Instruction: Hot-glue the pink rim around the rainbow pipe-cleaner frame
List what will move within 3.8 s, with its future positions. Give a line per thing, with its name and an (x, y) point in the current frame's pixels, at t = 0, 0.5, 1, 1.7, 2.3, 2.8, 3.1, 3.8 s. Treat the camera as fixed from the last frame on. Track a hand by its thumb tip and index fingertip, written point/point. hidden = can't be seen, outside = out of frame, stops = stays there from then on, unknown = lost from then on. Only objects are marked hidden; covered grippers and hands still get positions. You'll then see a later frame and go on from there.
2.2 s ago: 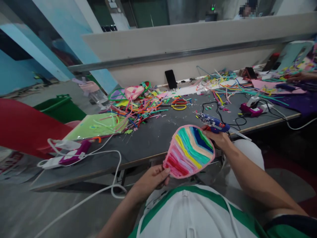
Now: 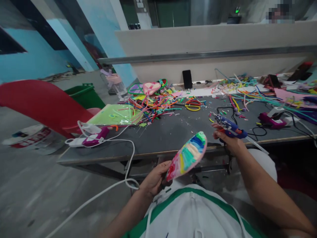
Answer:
rainbow pipe-cleaner fan with pink rim: (188, 155) (173, 147) (171, 146) (177, 144) (178, 150) (177, 152) (177, 152) (175, 155)
blue hot glue gun: (231, 129) (217, 125) (218, 127) stops
left hand: (174, 165)/(177, 168) (172, 169)/(179, 172) (167, 166)/(175, 169) (180, 169)/(185, 170) (168, 163)/(171, 161) (167, 164)/(169, 159) (164, 164)/(169, 158) (156, 149)/(165, 147)
right hand: (217, 133)/(215, 128) (217, 132)/(218, 123) (219, 132)/(222, 124) (196, 130)/(191, 127) (192, 134)/(189, 133) (191, 135)/(188, 134) (192, 135)/(189, 134) (189, 136)/(186, 135)

